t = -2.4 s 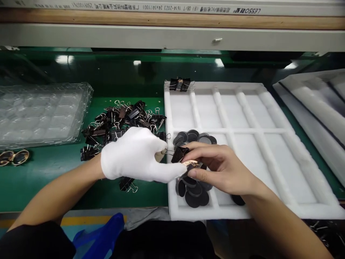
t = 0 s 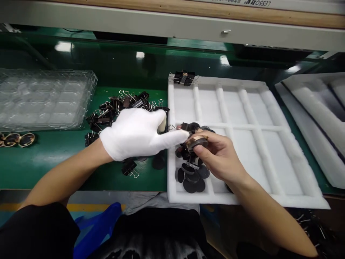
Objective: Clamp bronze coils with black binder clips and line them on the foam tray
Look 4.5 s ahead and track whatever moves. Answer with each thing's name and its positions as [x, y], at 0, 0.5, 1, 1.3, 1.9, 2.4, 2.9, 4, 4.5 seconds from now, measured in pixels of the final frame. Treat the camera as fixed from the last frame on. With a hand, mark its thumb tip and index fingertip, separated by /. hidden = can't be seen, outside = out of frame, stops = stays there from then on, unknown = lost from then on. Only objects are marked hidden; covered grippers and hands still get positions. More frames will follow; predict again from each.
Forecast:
bronze ring with black disc: [197, 142] [196, 145] [203, 143] [204, 152] [203, 140] [200, 133] [201, 134] [187, 89] [185, 81]
black binder clip: [189, 153] [187, 155] [205, 153] [215, 152] [214, 140] [214, 130] [215, 134] [195, 89] [191, 81]
black binder clip: [184, 128] [184, 129] [188, 135] [189, 152] [193, 136] [188, 133] [189, 133] [178, 90] [176, 82]
left hand: [179, 134]/[158, 133] [174, 132]/[153, 135] [174, 137]/[151, 139] [180, 157]/[156, 153] [184, 129]/[167, 155] [185, 136]/[168, 145] [185, 142]/[167, 146] [145, 103]/[135, 94] [118, 99]/[100, 106]
right hand: [190, 145]/[185, 144] [190, 149]/[187, 147] [191, 151]/[193, 148] [195, 162]/[196, 161] [200, 141]/[194, 140] [202, 150]/[205, 109] [192, 143]/[207, 131] [187, 95]/[185, 90] [184, 85]/[184, 81]

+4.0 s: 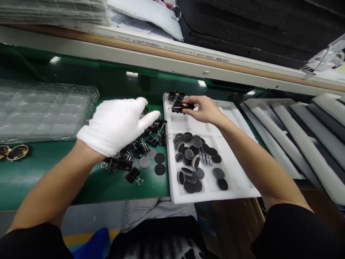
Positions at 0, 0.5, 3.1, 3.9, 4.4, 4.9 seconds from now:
bronze ring with black disc: [183, 106] [179, 99] [178, 103] stops
black binder clip: [189, 106] [184, 100] [182, 104] stops
black binder clip: [177, 106] [173, 100] stops
bronze ring: [18, 153] [18, 153] [95, 144] [193, 142] [193, 142] [192, 145]
left hand: [157, 116]/[145, 109] [141, 113]/[122, 118] [106, 151]/[92, 134] [192, 147]/[194, 133] [143, 150]/[134, 145] [153, 137]/[146, 140]
right hand: [183, 110]/[180, 106] [177, 103]/[177, 99] [198, 155]/[196, 141] [193, 148]/[189, 141] [192, 142]/[190, 144] [191, 147]/[186, 146]

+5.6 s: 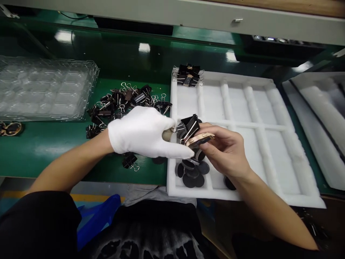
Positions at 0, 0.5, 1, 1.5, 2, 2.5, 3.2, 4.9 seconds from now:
bronze ring: [199, 139] [206, 134] [207, 135] [212, 123] [207, 126] [183, 113] hidden [179, 104]
black binder clip: [190, 126] [195, 119] [193, 121] [195, 135] [196, 134] [171, 107] hidden [170, 104]
black binder clip: hidden hidden hidden hidden hidden hidden [155, 104] [191, 105]
left hand: [181, 150]/[157, 138] [190, 144]/[164, 137] [193, 137]/[163, 137] [185, 147]/[161, 143] [188, 143]/[164, 142] [176, 114]/[152, 120] unknown
right hand: [196, 144]/[195, 137] [201, 140]/[200, 132] [197, 142]/[196, 134] [211, 127]/[210, 122] [205, 127]/[201, 123] [194, 125]/[193, 110] [162, 97]/[171, 106] [203, 86]/[200, 102]

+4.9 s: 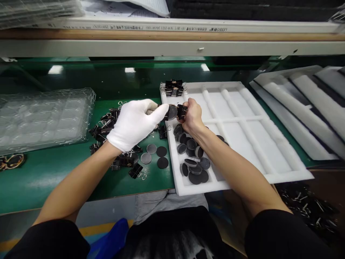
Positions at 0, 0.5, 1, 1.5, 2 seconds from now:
bronze ring: [172, 112] [173, 114] [174, 113] [186, 119] [185, 99]
black binder clip: [165, 112] [169, 112] [172, 113] [176, 117] [177, 98]
black binder clip: [182, 112] [179, 114] [178, 113] [196, 121] [191, 101]
right hand: [189, 95]/[189, 108] [187, 95]/[183, 107] [192, 87]/[183, 107] [194, 114]/[192, 129] [210, 106]/[200, 106]

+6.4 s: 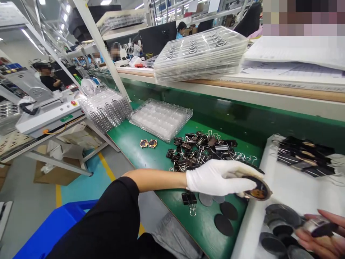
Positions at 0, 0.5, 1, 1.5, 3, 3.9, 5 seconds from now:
bronze ring: [256, 189] [252, 184] [261, 200] [262, 205] [237, 197] [253, 205] [286, 232]
dark grey round disc: hidden [280, 222] [283, 218] [264, 206] [237, 196] [252, 204] [287, 235]
left hand: [263, 188]/[270, 178] [248, 185]/[262, 174] [258, 201]/[270, 194] [263, 213]/[275, 204] [256, 197]/[262, 191] [260, 210]/[277, 185] [260, 209]/[231, 204]

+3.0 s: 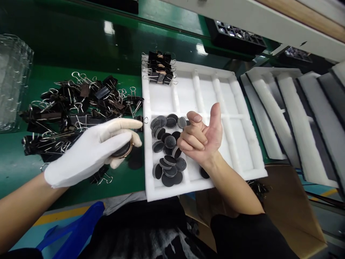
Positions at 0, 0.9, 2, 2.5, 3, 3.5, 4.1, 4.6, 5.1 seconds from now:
bronze ring: [122, 149] [130, 149] [153, 150] [174, 122] [169, 126] [165, 127] [170, 127] [167, 148] [167, 152]
dark grey round disc: [121, 148] [129, 148] [153, 152] [175, 122] [170, 126] [166, 127] [172, 129] [168, 151] [170, 154]
left hand: [132, 137]/[139, 125] [135, 147]/[140, 114] [133, 148]/[116, 162] [138, 122]/[147, 115] [141, 136]/[130, 129] [138, 128]/[135, 127] [130, 115]/[131, 118] [151, 125]/[131, 140] [158, 159]/[118, 155]
right hand: [222, 106]/[187, 121] [194, 118]/[173, 129] [153, 157]/[148, 149] [174, 123]/[168, 121] [168, 126]/[164, 125] [165, 128]/[162, 128] [170, 129]/[166, 128] [167, 150]/[164, 147] [163, 159]/[159, 157]

